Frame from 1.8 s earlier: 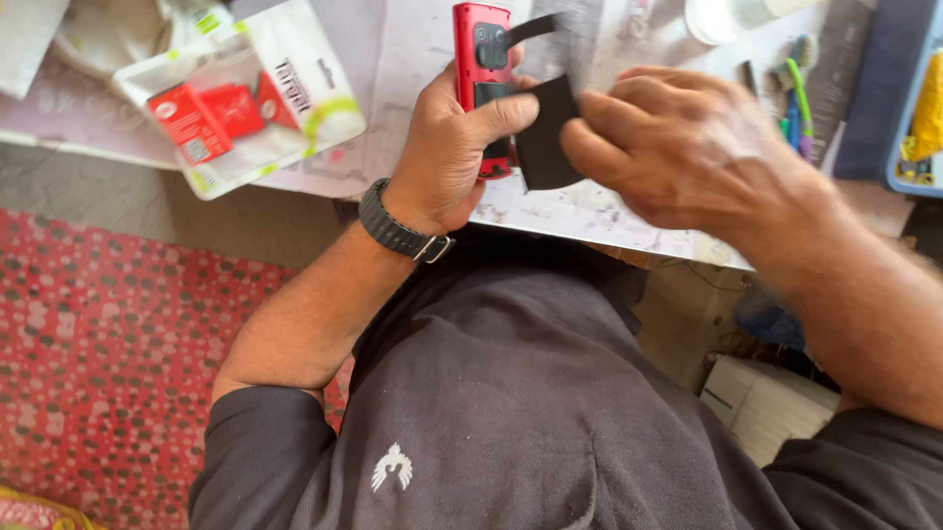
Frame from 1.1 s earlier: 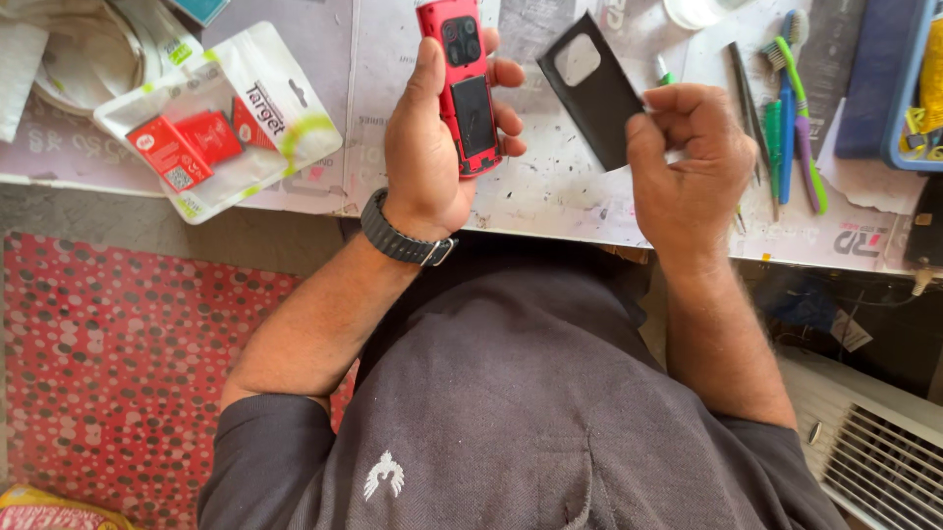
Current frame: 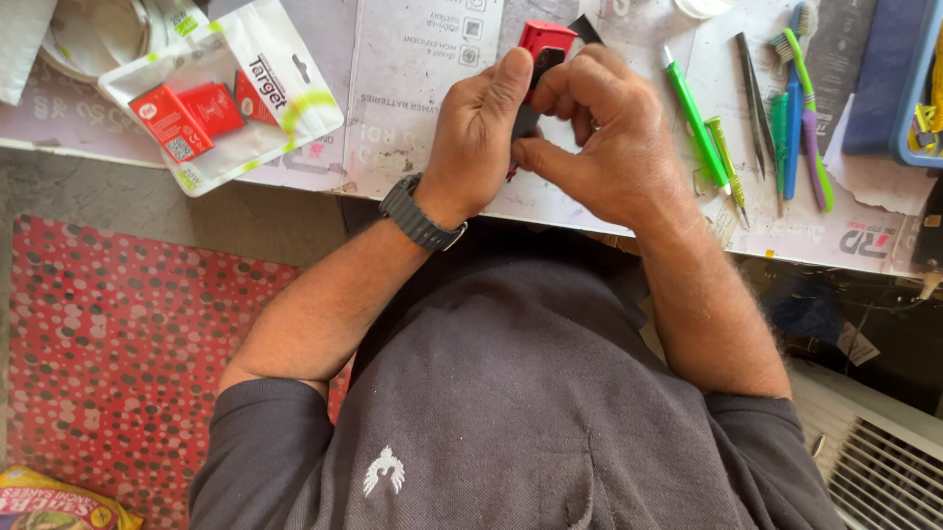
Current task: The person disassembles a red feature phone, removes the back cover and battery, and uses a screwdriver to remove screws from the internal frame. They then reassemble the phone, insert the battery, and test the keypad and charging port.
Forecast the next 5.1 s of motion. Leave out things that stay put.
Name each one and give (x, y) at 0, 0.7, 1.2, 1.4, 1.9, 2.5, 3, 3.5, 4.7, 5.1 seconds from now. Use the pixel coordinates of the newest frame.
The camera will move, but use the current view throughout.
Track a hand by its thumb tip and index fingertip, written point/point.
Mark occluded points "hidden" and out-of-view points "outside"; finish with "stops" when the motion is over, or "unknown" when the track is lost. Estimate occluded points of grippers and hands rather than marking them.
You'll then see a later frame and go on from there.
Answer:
red feature phone: (536, 85) (402, 44) (402, 44) (402, 44) (402, 44) (402, 44) (402, 44) (402, 44) (496, 33) (496, 45)
black phone battery: (526, 119) (574, 84) stops
red phone battery: (252, 100) (252, 100) hidden hidden hidden hidden (383, 82) (630, 145) (667, 127) (532, 67)
white Target plastic pouch: (222, 97) (222, 97) (271, 112) (289, 118) (346, 110) (301, 104) (326, 106) (283, 92) stops
left hand: (509, 60)/(546, 103) (482, 128)/(415, 5) unknown
right hand: (520, 152)/(547, 115) (620, 43)/(630, 20) (465, 101)/(462, 100) (425, 95)/(421, 74) (402, 92)/(395, 99) (379, 98)/(380, 92) (418, 92)/(427, 81) (636, 148)/(649, 129) (680, 105)/(676, 58) (558, 55)/(588, 22)

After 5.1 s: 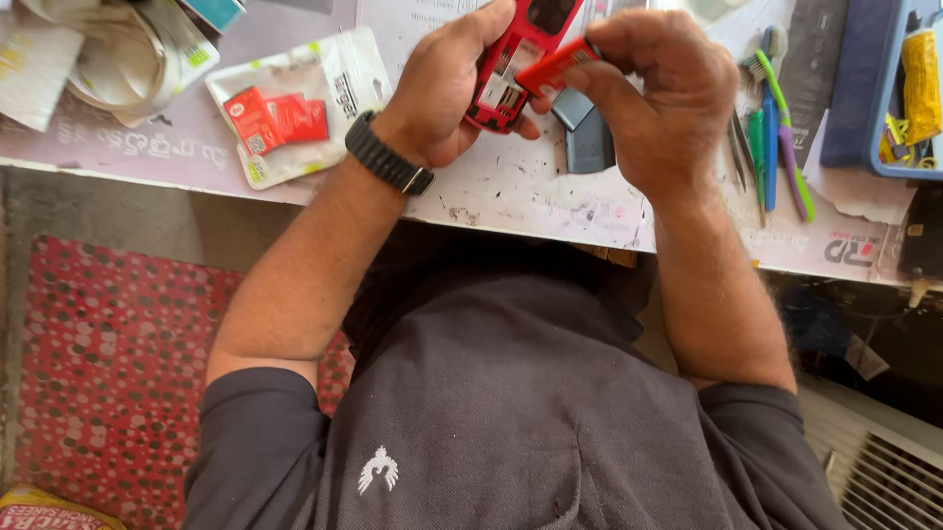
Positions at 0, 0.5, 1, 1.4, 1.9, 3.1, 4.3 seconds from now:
red feature phone: (522, 52) (525, 50) (541, 41) (541, 44) (541, 16) (601, 24) (600, 24)
red phone battery: (557, 68) (520, 77) (520, 85) (522, 85) hidden hidden hidden
left hand: (488, 4)/(542, 35) (499, 3)/(545, 28) (536, 41)/(556, 27) (537, 30)/(560, 30) (521, 19)/outside (543, 69)/outside (543, 69)/outside
right hand: (572, 64)/(600, 33) (532, 74)/(546, 51) (536, 51)/(577, 15) (575, 35)/(598, 14) (540, 81)/(540, 64) (593, 79)/(594, 68) (593, 83)/(597, 72)

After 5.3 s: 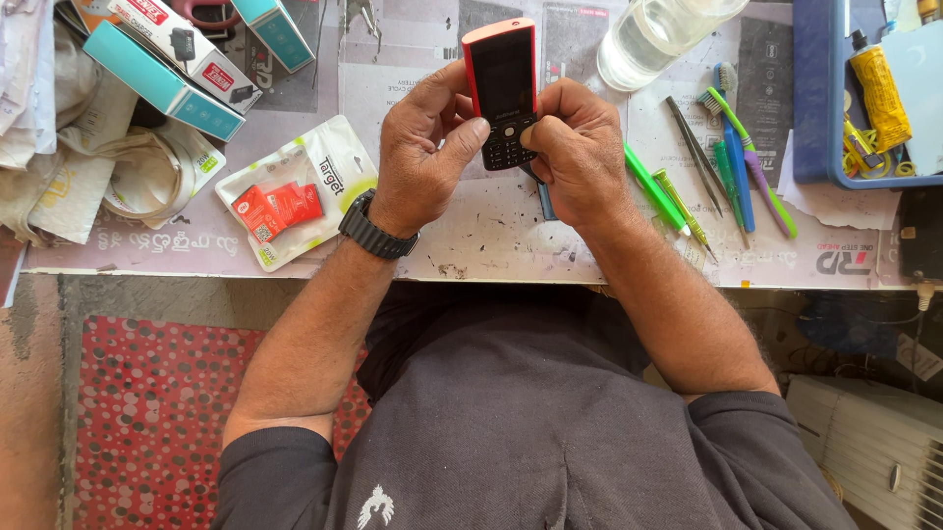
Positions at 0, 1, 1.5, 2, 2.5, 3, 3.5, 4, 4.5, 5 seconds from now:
red feature phone: (504, 96) (501, 98) (503, 95) (501, 96) (502, 94) (501, 96) (497, 100) (483, 104) (477, 104) (485, 104)
left hand: (480, 128)/(482, 63) (478, 129)/(480, 66) (480, 127)/(483, 63) (479, 127)/(480, 62) (479, 125)/(481, 61) (477, 125)/(477, 61) (476, 127)/(476, 67) (471, 115)/(462, 67) (467, 116)/(454, 67) (474, 124)/(463, 70)
right hand: (529, 132)/(529, 124) (529, 132)/(527, 124) (529, 128)/(530, 124) (530, 129)/(530, 124) (529, 127)/(529, 122) (528, 131)/(530, 124) (527, 131)/(527, 125) (517, 137)/(514, 127) (518, 143)/(509, 124) (522, 138)/(520, 124)

